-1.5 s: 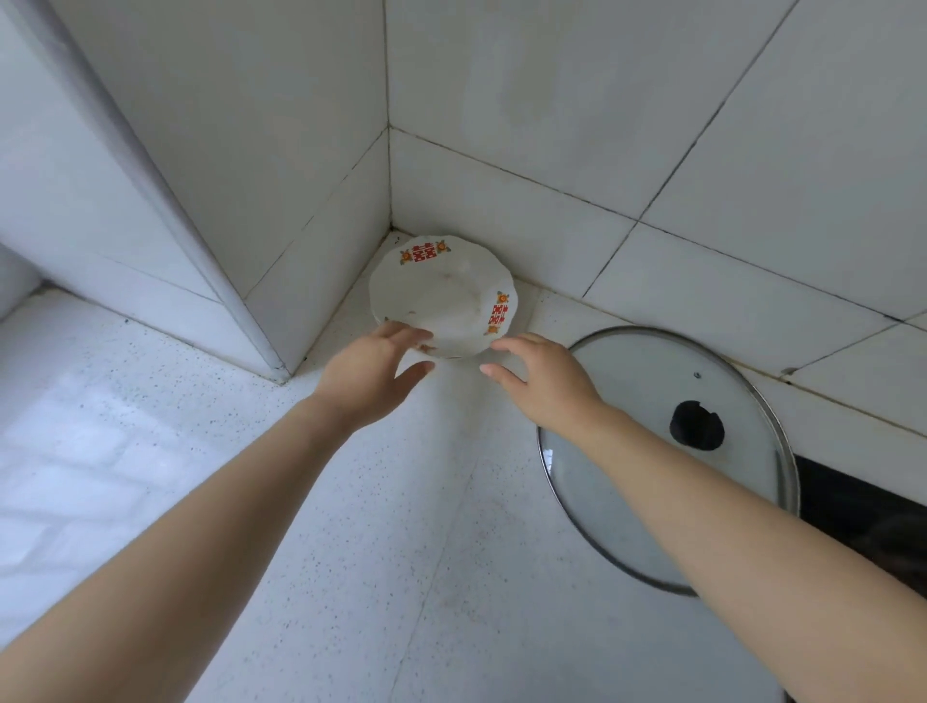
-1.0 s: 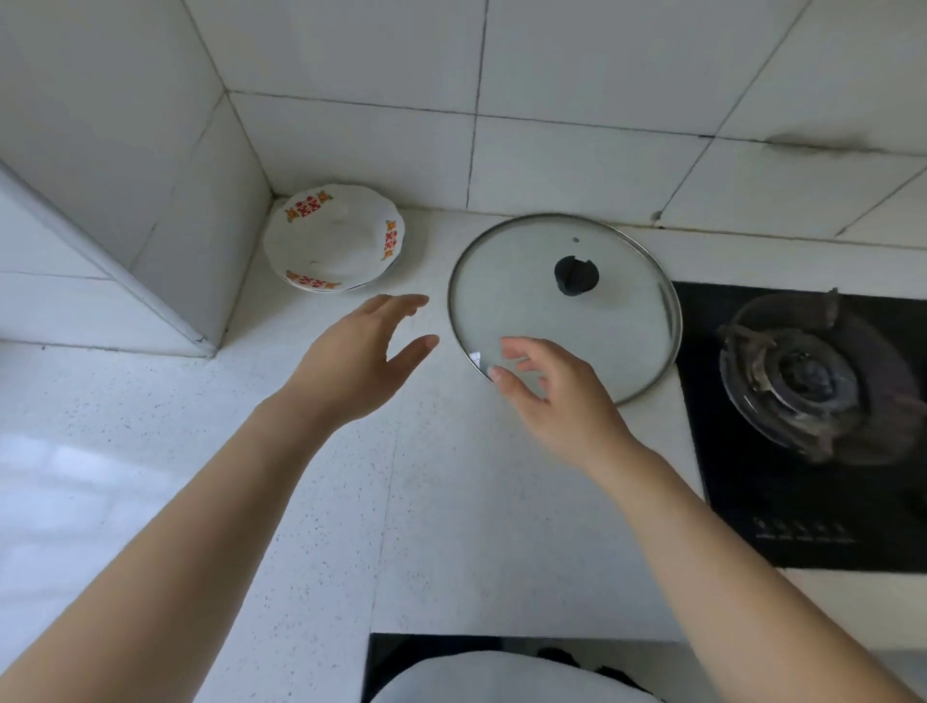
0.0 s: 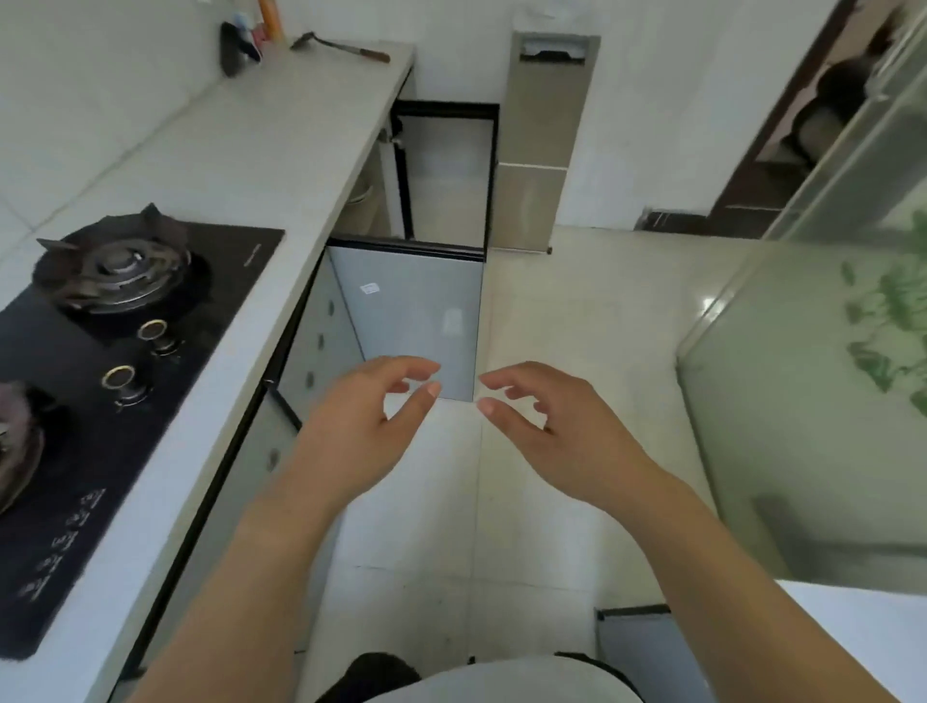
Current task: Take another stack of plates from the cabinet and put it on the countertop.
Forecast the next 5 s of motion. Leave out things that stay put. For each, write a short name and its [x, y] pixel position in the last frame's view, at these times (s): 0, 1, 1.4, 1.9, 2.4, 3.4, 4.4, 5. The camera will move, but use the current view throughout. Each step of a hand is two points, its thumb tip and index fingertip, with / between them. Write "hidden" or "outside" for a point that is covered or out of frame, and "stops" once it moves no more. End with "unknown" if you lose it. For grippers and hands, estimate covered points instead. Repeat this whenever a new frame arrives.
left hand: [436, 381]/[445, 365] [492, 146]/[495, 148] [542, 111]/[542, 116] [533, 74]/[529, 77] [479, 29]/[475, 33] [421, 72]/[416, 77] [375, 203]/[367, 203] [369, 219]/[358, 216]
right hand: [479, 399]/[476, 379] [524, 157]/[525, 158] [568, 116]/[564, 121] [563, 68]/[557, 74] [504, 27]/[498, 34] [427, 65]/[420, 73] [390, 184]/[385, 187] [373, 195]/[365, 191]

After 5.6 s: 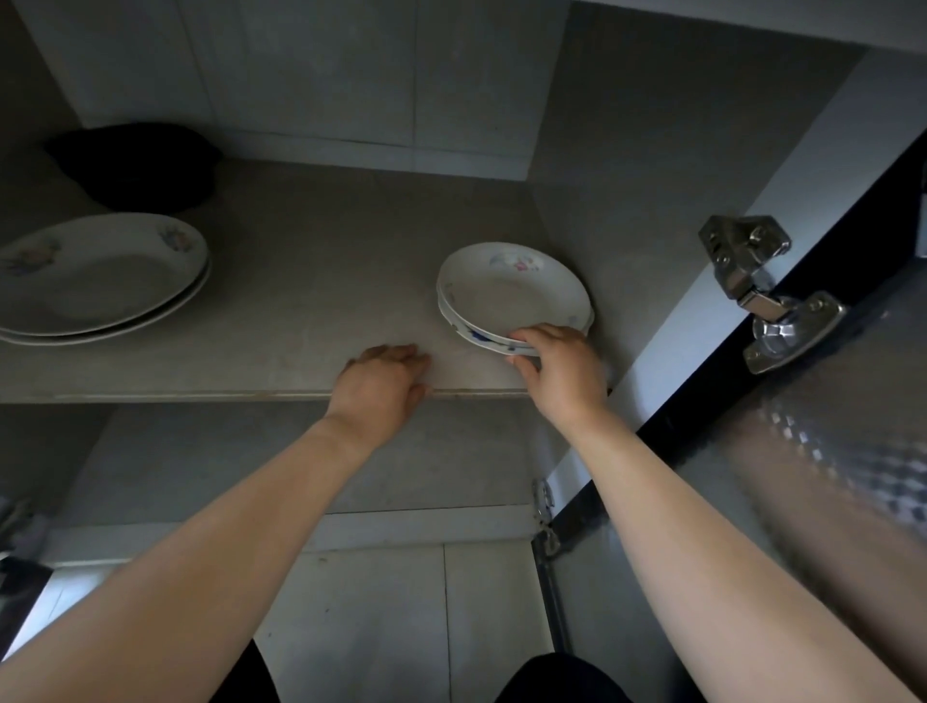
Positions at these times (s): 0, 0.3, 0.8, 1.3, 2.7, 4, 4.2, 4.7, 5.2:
stack of white plates with small pink flowers: [514, 296] [513, 297] [514, 298] [511, 298] [417, 347] hidden hidden hidden hidden
left hand: [423, 383]/[426, 350] [424, 381]/[426, 353] [455, 285]/[443, 281] [450, 308]/[452, 280] [343, 352]/[334, 314] unknown
right hand: [514, 357]/[515, 341] [515, 357]/[518, 338] [527, 364]/[538, 344] [527, 368]/[538, 347] [473, 365]/[484, 333] unknown

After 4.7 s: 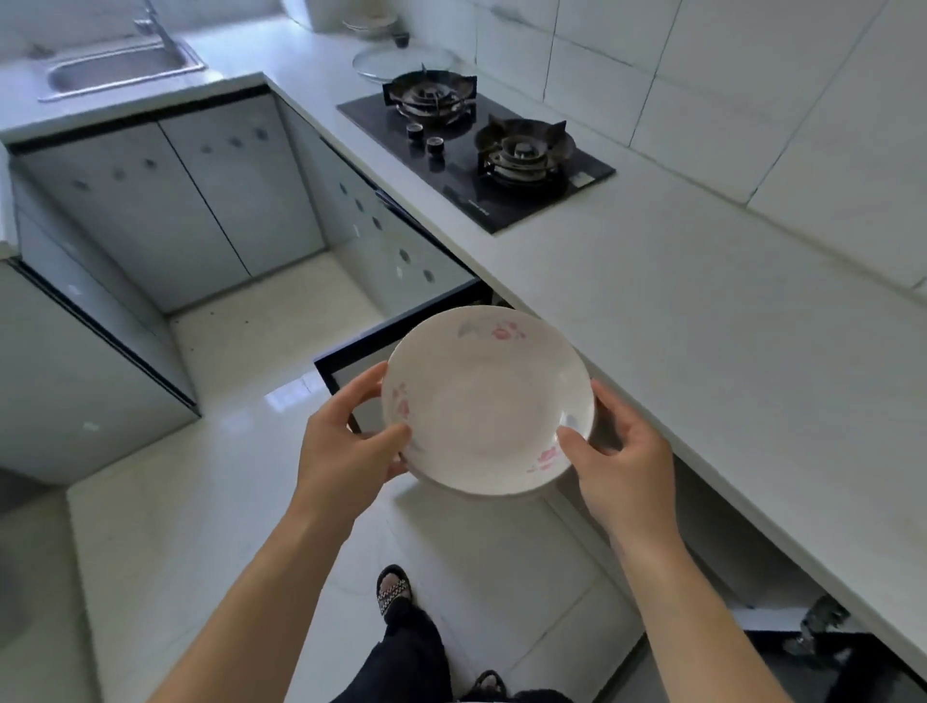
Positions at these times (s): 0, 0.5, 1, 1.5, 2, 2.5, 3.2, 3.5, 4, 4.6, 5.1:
stack of white plates with small pink flowers: [488, 400] [303, 326] outside [16, 204] [113, 110] [133, 77] [162, 23] outside outside outside outside
left hand: [405, 425]/[399, 361] [206, 358]/[176, 292] outside outside [48, 116]/[25, 76] [83, 79]/[71, 49] [124, 21]/outside outside outside outside outside
right hand: [561, 431]/[581, 378] [380, 349]/[398, 281] [96, 266]/[109, 205] [96, 210]/[106, 166] [170, 124]/[184, 99] [174, 85]/[191, 69] [186, 30]/[199, 9] [232, 6]/outside outside outside outside

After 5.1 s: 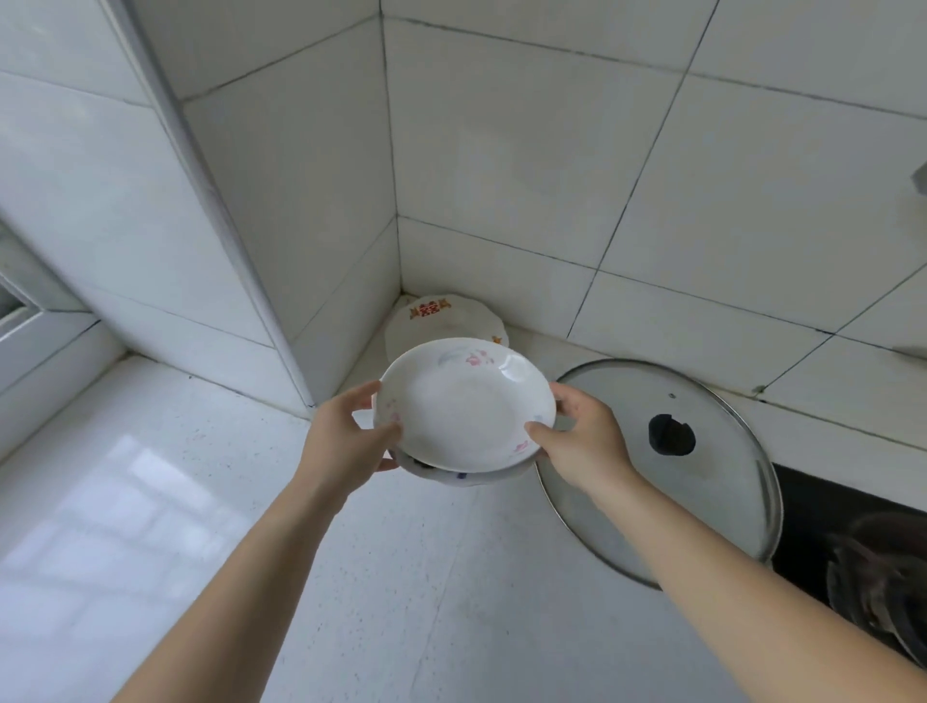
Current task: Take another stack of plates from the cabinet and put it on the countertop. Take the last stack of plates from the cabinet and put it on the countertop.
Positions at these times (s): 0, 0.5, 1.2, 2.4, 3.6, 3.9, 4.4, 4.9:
stack of white plates with small pink flowers: [465, 407] [458, 371] [454, 358] [447, 337] [443, 334] [443, 334] [443, 334] hidden
left hand: [399, 421]/[391, 378] [409, 374]/[395, 345] [408, 353]/[394, 334] [433, 390]/[434, 377] [503, 432]/[518, 398] [595, 502]/[624, 469] outside unknown
right hand: [531, 426]/[530, 390] [507, 375]/[507, 351] [494, 357]/[501, 334] [463, 378]/[462, 368] [571, 447]/[571, 423] [685, 541]/[689, 504] outside unknown

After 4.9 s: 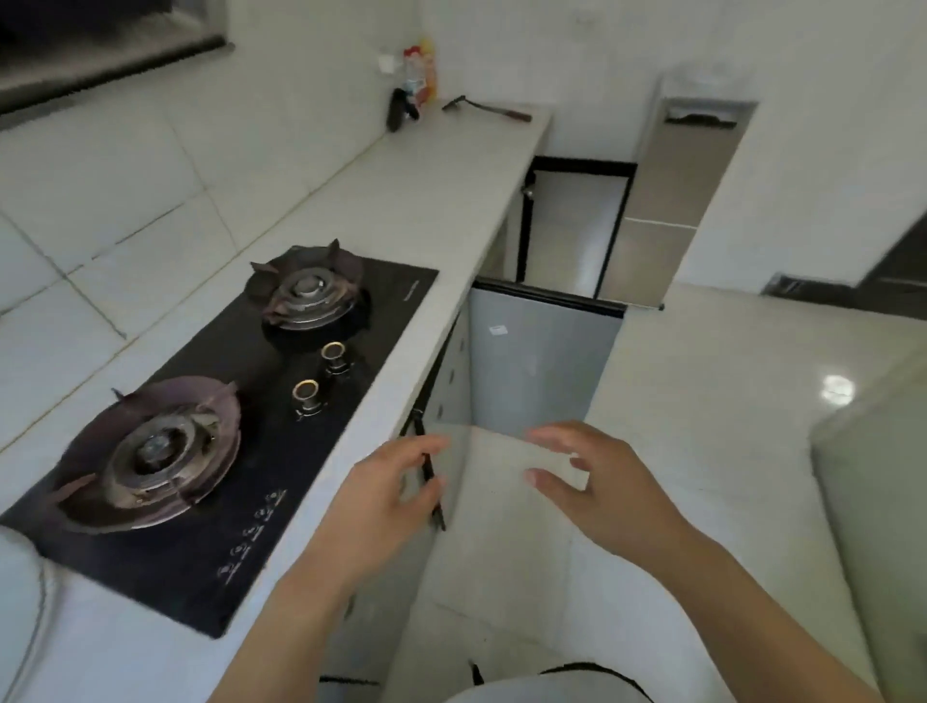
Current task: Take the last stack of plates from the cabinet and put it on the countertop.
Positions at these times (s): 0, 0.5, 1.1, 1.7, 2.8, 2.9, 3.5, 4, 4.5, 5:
left hand: [442, 479]/[452, 439] [579, 373]/[591, 352] [657, 228]/[669, 216] [796, 183]/[805, 176] [653, 105]/[651, 101] [642, 105]/[640, 100] [618, 111]/[608, 109] [600, 139]/[588, 137] [578, 171]/[564, 172] [559, 187]/[548, 188]
right hand: [524, 471]/[518, 434] [630, 401]/[629, 377] [684, 256]/[687, 246] [837, 194]/[838, 188] [698, 93]/[690, 94] [681, 93]/[673, 94] [630, 100]/[619, 102] [607, 121]/[596, 125] [583, 149]/[571, 154] [558, 172]/[546, 181]

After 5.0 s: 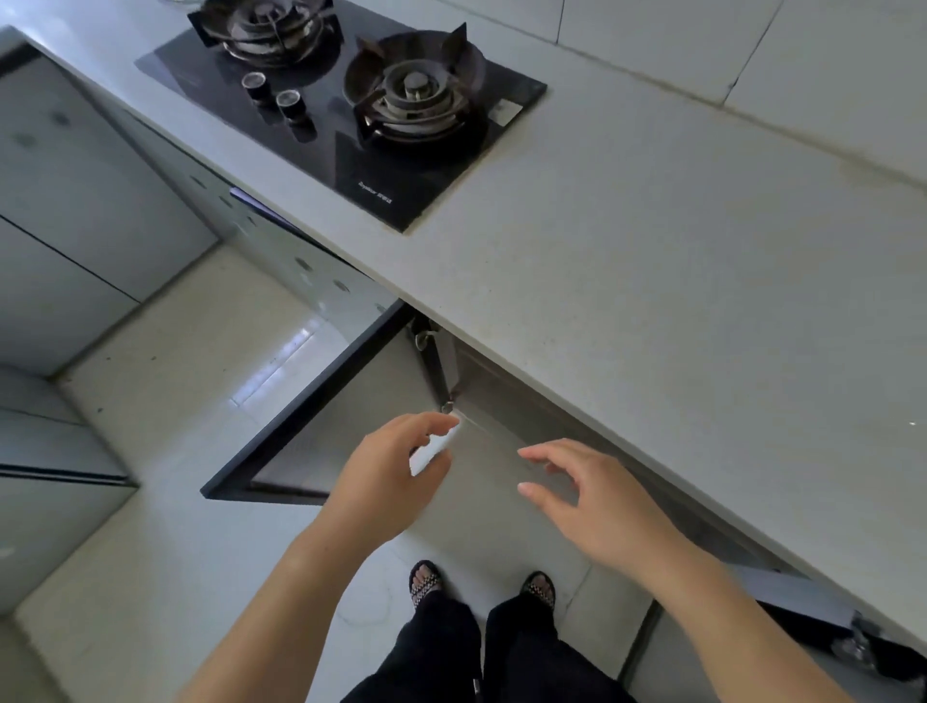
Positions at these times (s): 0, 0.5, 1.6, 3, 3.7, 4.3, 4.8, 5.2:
left hand: [448, 448]/[460, 420] [468, 417]/[474, 399] [513, 405]/[512, 373] [528, 362]/[524, 345] [523, 379]/[518, 360] [513, 375]/[513, 359] [515, 394]/[507, 369] [513, 395]/[504, 359]
right hand: [518, 480]/[511, 445] [508, 460]/[508, 437] [556, 395]/[561, 383] [567, 395]/[571, 385] [565, 409]/[571, 396] [572, 379]/[582, 370] [576, 397]/[580, 380] [572, 399]/[574, 379]

